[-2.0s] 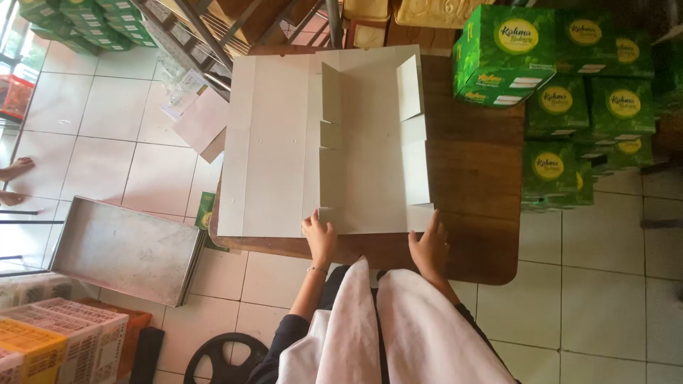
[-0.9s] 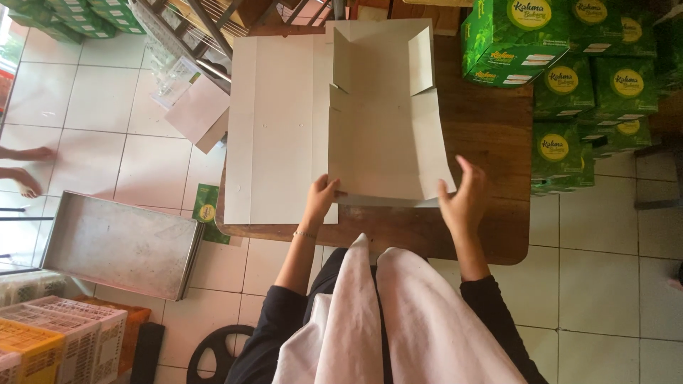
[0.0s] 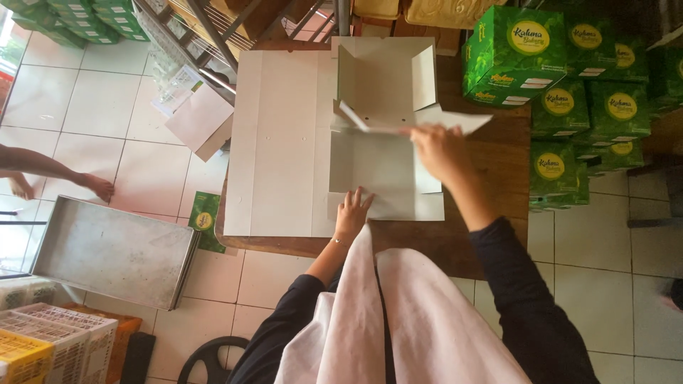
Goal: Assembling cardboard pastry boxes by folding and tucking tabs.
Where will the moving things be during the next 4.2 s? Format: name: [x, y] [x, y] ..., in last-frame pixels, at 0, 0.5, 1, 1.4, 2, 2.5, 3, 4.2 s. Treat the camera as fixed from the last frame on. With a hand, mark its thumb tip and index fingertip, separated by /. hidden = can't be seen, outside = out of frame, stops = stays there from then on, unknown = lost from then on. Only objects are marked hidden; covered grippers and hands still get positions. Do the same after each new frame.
green and white cardboard pastry box: [388, 115] [411, 34] outside [386, 100] [370, 136] [371, 141] [377, 142] [377, 141]
left hand: [366, 216]/[372, 191] [366, 218]/[368, 183] [365, 216]/[366, 182] [360, 196]/[364, 189] [352, 208]/[360, 203] [346, 206]/[343, 204] [359, 211]/[350, 212] [365, 210]/[361, 210]
right hand: [417, 137]/[402, 130] [482, 23]/[481, 39] outside [439, 168]/[411, 160] [372, 238]/[371, 226] [378, 225]/[385, 218] [384, 214]/[391, 212] [375, 216]/[375, 209]

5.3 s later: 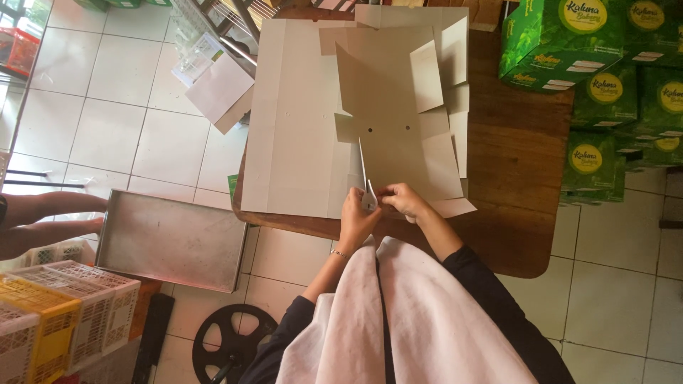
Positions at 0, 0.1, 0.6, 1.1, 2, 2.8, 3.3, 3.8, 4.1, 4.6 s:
left hand: [377, 206]/[363, 195] [377, 206]/[362, 196] [379, 208]/[364, 200] [379, 206]/[364, 202] [383, 196]/[384, 198] [386, 199]/[372, 200] [355, 197]/[348, 198] [344, 192]/[336, 193] [338, 189]/[333, 192] [334, 186]/[331, 184]
right hand: [381, 199]/[374, 195] [379, 200]/[373, 196] [378, 202]/[375, 200] [378, 201]/[372, 196] [391, 206]/[398, 209] [392, 200]/[392, 187] [410, 192]/[408, 187] [421, 212]/[431, 205] [418, 214]/[427, 213] [420, 207]/[425, 215]

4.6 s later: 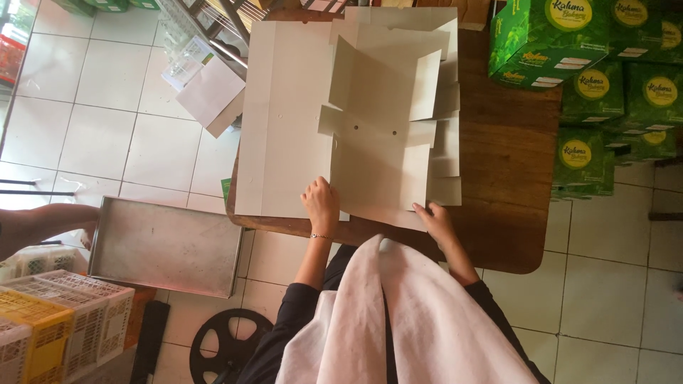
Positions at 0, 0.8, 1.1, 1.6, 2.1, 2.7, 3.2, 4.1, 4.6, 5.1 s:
green and white cardboard pastry box: [378, 128] [374, 117] [374, 119] [359, 123] [356, 128] [366, 139] [387, 154] [424, 157] [433, 158] [430, 161]
left hand: [328, 187]/[325, 184] [376, 190]/[366, 191] [377, 190]/[368, 189] [375, 204]/[372, 190] [377, 198]/[378, 189] [369, 190]/[371, 178] [373, 197]/[365, 189] [378, 195]/[368, 196] [376, 169]/[369, 170] [378, 160]/[370, 158]
right hand: [414, 206]/[419, 213] [403, 195]/[403, 199] [385, 195]/[387, 203] [385, 195]/[386, 202] [383, 197]/[387, 200] [412, 208]/[422, 207] [411, 192]/[420, 179] [397, 190]/[393, 173] [393, 168]/[398, 160] [398, 163]/[400, 159]

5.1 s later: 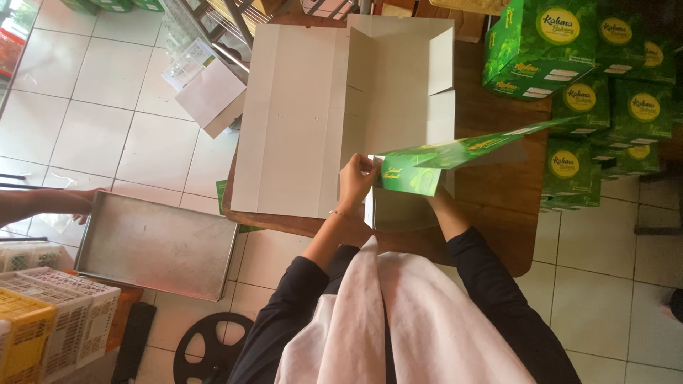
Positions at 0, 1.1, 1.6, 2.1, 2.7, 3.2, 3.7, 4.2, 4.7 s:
green and white cardboard pastry box: [427, 171] [410, 164] [404, 162] [397, 162] [357, 162] [358, 166] [357, 176] [359, 167] [358, 159]
left hand: [376, 167]/[368, 165] [365, 192]/[362, 181] [362, 197]/[357, 194] [400, 192]/[396, 196] [407, 165]/[402, 168] [385, 164]/[378, 153] [401, 178]/[395, 172] [408, 180]/[404, 179] [406, 181]/[401, 182]
right hand: [395, 171]/[397, 167] [387, 182]/[386, 176] [427, 192]/[446, 180] [431, 196]/[449, 182] [418, 194]/[421, 175] [427, 181]/[432, 178] [413, 172]/[418, 171] [414, 171]/[419, 175] [413, 174]/[417, 178]

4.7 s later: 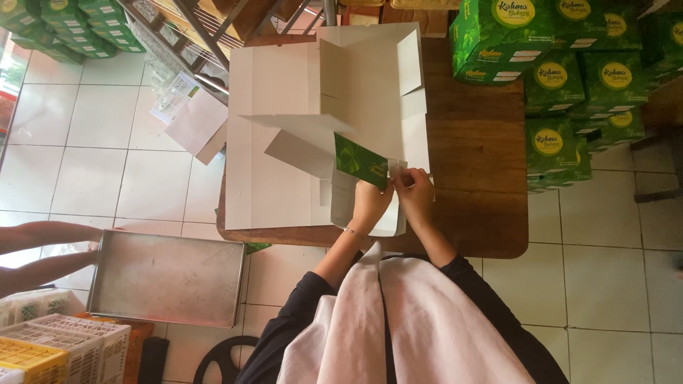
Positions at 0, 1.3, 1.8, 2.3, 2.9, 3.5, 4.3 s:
green and white cardboard pastry box: [341, 165] [358, 159] [365, 173] [378, 182] [381, 180] [373, 154] [389, 165]
left hand: [390, 180]/[386, 182] [399, 184]/[400, 178] [395, 187]/[404, 183] [370, 195]/[368, 188] [315, 168]/[314, 169] [327, 157]/[325, 149] [347, 167]/[350, 157]
right hand: [396, 173]/[401, 177] [400, 186]/[412, 183] [402, 186]/[408, 184] [409, 192]/[411, 187] [421, 199]/[426, 177] [431, 191]/[425, 190] [369, 135]/[365, 157]

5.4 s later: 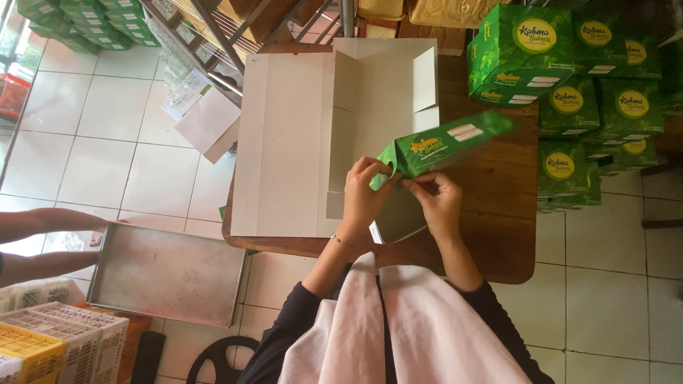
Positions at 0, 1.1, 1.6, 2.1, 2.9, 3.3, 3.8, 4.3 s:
green and white cardboard pastry box: [416, 174] [414, 185] [398, 201] [394, 187] [378, 170] [377, 167] [379, 171] [372, 173]
left hand: [395, 175]/[388, 171] [385, 182]/[383, 172] [354, 168]/[351, 164] [358, 160]/[345, 161] [363, 164]/[354, 161] [386, 174]/[377, 169] [397, 185]/[393, 179] [395, 186]/[398, 175]
right hand: [407, 182]/[413, 179] [403, 174]/[400, 168] [400, 229]/[397, 240] [429, 189]/[434, 191] [422, 178]/[417, 158] [404, 185]/[411, 180] [407, 185]/[416, 180] [406, 191]/[420, 177]

